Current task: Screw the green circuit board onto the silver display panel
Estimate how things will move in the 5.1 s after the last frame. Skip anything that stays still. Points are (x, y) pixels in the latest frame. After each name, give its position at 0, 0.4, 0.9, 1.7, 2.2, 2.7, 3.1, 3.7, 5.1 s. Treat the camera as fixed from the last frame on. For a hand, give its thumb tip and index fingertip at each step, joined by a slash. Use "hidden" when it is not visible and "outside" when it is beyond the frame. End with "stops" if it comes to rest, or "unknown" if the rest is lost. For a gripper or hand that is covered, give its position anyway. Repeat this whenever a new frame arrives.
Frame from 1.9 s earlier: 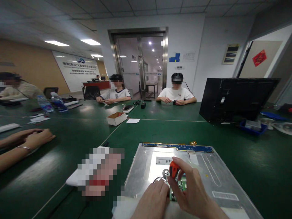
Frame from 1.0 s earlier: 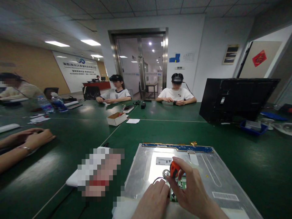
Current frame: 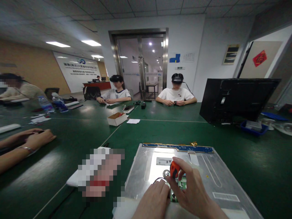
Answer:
left hand: (166, 198)/(173, 189) (165, 199)/(172, 193) (165, 205)/(171, 194) (166, 198)/(172, 191) stops
right hand: (172, 177)/(172, 161) (175, 177)/(176, 160) (177, 176)/(178, 159) (175, 177)/(174, 162) (173, 178)/(172, 162) (173, 177)/(173, 162) (176, 176)/(176, 161) (173, 176)/(173, 160) (175, 177)/(174, 159)

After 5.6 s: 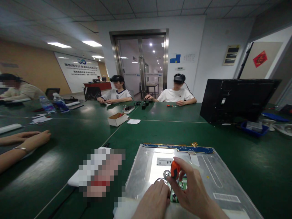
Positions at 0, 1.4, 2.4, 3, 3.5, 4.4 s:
orange and black screwdriver: (175, 171) (177, 171) (177, 171) (180, 168) (194, 152) (209, 159)
left hand: (164, 198)/(172, 193) (164, 202)/(171, 192) (165, 206)/(171, 194) (166, 205)/(168, 197) (159, 192)/(160, 191) (163, 155)/(166, 158)
right hand: (173, 177)/(173, 161) (174, 178)/(176, 160) (175, 176)/(177, 160) (177, 173)/(181, 156) (190, 150)/(197, 137) (202, 146)/(205, 149)

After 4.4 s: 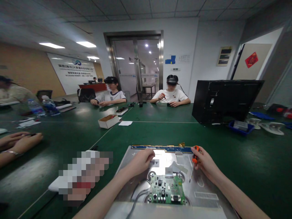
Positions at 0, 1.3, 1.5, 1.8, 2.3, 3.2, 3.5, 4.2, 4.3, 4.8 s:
orange and black screwdriver: (195, 159) (193, 160) (193, 160) (194, 160) (194, 160) (194, 160) (195, 157) (187, 154) stops
left hand: (151, 157)/(154, 160) (176, 173)/(178, 174) (178, 175)/(180, 175) (179, 176)/(180, 175) (182, 180)/(181, 177) (179, 178)/(182, 178) stops
right hand: (188, 147)/(192, 150) (188, 149)/(191, 150) (187, 150)/(191, 150) (187, 150)/(191, 150) (187, 150)/(190, 150) (187, 150)/(191, 150) (190, 147)/(193, 145) (184, 156)/(185, 144) (183, 156)/(183, 143) (184, 155)/(185, 141)

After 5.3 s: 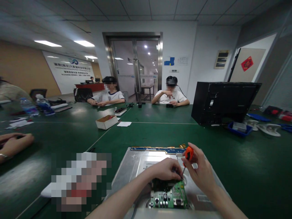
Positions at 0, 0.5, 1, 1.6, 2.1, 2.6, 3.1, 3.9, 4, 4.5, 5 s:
orange and black screwdriver: (188, 156) (187, 157) (186, 156) (187, 156) (188, 156) (187, 156) (189, 156) (175, 164) (171, 164) (173, 171) (174, 171)
left hand: (180, 181)/(182, 181) (180, 181)/(182, 181) (180, 181)/(182, 181) (181, 181)/(183, 180) (181, 181)/(183, 179) (180, 181)/(183, 179) (180, 181)/(182, 178) (154, 190)/(155, 193) (154, 197)/(154, 199) (151, 209)/(156, 208) (151, 210)/(157, 209)
right hand: (186, 157)/(186, 144) (185, 159)/(185, 144) (186, 159)/(186, 144) (186, 160)/(186, 145) (186, 159)/(188, 145) (185, 159)/(186, 146) (186, 159)/(188, 145) (175, 160)/(180, 147) (171, 163)/(176, 148) (173, 171)/(176, 155) (173, 173)/(178, 155)

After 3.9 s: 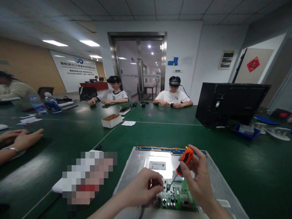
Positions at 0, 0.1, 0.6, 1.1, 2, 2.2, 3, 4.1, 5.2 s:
orange and black screwdriver: (183, 165) (179, 165) (180, 172) (181, 172) (174, 176) (174, 177) (172, 178) (166, 177) (166, 178)
left hand: (161, 191)/(161, 193) (161, 197)/(161, 199) (158, 209)/(163, 208) (158, 210)/(164, 209) (159, 212)/(164, 209) (160, 211)/(164, 209) (157, 211)/(162, 210) (158, 211)/(161, 209) (157, 210)/(162, 207)
right hand: (182, 161)/(187, 148) (179, 164)/(183, 149) (181, 172)/(184, 156) (180, 174)/(185, 156) (172, 182)/(176, 162) (172, 184)/(176, 163) (172, 183)/(174, 164) (166, 187)/(164, 164) (169, 188)/(168, 165)

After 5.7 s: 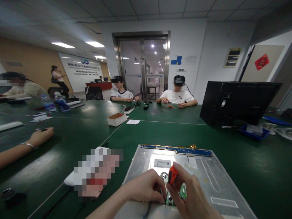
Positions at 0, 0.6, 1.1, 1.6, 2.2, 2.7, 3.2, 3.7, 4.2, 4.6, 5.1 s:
left hand: (165, 206)/(167, 203) (167, 208)/(167, 204) (165, 208)/(163, 205) (163, 207)/(164, 203) (163, 207)/(165, 205) (163, 208)/(164, 207) (163, 208)/(166, 205) (163, 207)/(168, 205) (163, 208)/(166, 206) (163, 207)/(161, 205) (163, 208)/(167, 204)

